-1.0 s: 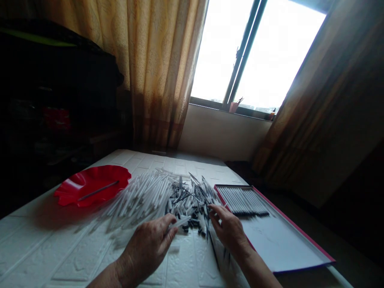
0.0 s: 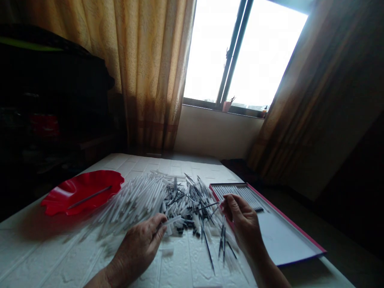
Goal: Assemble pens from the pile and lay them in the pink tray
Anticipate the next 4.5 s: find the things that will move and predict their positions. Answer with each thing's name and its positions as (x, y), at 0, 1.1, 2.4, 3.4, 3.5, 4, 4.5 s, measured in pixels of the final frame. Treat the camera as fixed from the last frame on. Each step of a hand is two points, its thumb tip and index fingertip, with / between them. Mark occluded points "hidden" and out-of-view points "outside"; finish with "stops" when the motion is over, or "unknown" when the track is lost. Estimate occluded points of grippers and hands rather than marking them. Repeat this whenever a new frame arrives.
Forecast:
translucent pen barrel: (170, 222) (151, 212) hidden (179, 227) (174, 223) (177, 228) (179, 229)
black ink refill: (213, 204) (188, 216) (187, 211) hidden hidden hidden hidden
left hand: (164, 227)/(168, 225) (148, 208)/(149, 204) unknown
right hand: (229, 196)/(224, 198) (213, 211)/(208, 208) (203, 216)/(199, 209) (190, 218)/(181, 221) (186, 226)/(181, 228) (184, 232)/(181, 232) (189, 231)/(184, 232)

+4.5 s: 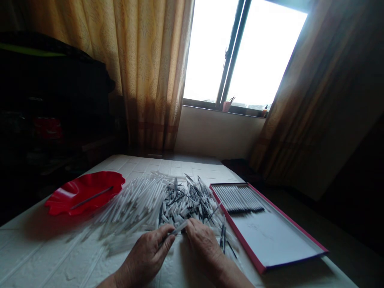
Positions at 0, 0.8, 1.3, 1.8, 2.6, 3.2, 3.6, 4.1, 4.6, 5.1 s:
translucent pen barrel: (178, 229) (179, 231) (179, 232) (182, 236) (182, 235) (181, 233) (183, 238) (182, 235) (182, 234) (174, 220)
left hand: (174, 236)/(178, 238) (175, 238)/(179, 237) (174, 240)/(178, 238) (175, 244)/(180, 244) (175, 243)/(179, 244) (174, 240)/(177, 245) (177, 245)/(179, 249) (175, 243)/(178, 247) (175, 243)/(181, 240) (165, 214)/(164, 215)
right hand: (188, 231)/(184, 232) (191, 224)/(185, 226) (190, 226)/(183, 229) (191, 227)/(195, 244) (191, 230)/(194, 242) (191, 233)/(191, 232) (192, 233)/(196, 247) (192, 230)/(194, 240) (191, 227)/(198, 247) (194, 218)/(198, 237)

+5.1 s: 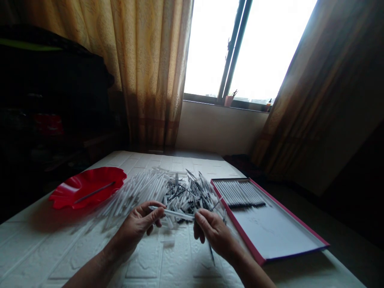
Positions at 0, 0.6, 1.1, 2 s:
translucent pen barrel: (175, 214) (167, 212) (177, 220) (179, 232)
translucent pen cap: hidden hidden (189, 216) (186, 231)
left hand: (165, 208)/(165, 209) (166, 209)/(167, 216) (169, 226)/(174, 223) (170, 236)/(169, 245)
right hand: (194, 212)/(199, 230) (174, 246)/(170, 240) (194, 217)/(190, 218) (189, 235)/(187, 242)

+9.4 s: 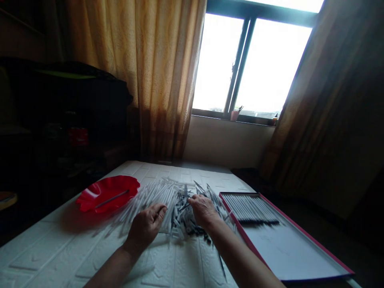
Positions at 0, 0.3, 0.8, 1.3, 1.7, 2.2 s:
black ink refill: hidden (205, 198) (231, 208) (235, 212) (233, 212) (239, 209)
translucent pen barrel: hidden hidden hidden (154, 276) (205, 227) (201, 218)
left hand: (165, 208)/(167, 210) (166, 210)/(167, 215) (169, 236)/(162, 244) (175, 248)/(180, 245) (198, 216)/(190, 218) (190, 217)/(179, 219)
right hand: (196, 207)/(189, 206) (209, 207)/(206, 213) (222, 218)/(221, 216) (229, 214)/(226, 214) (228, 212)/(224, 215) (229, 210)/(226, 213)

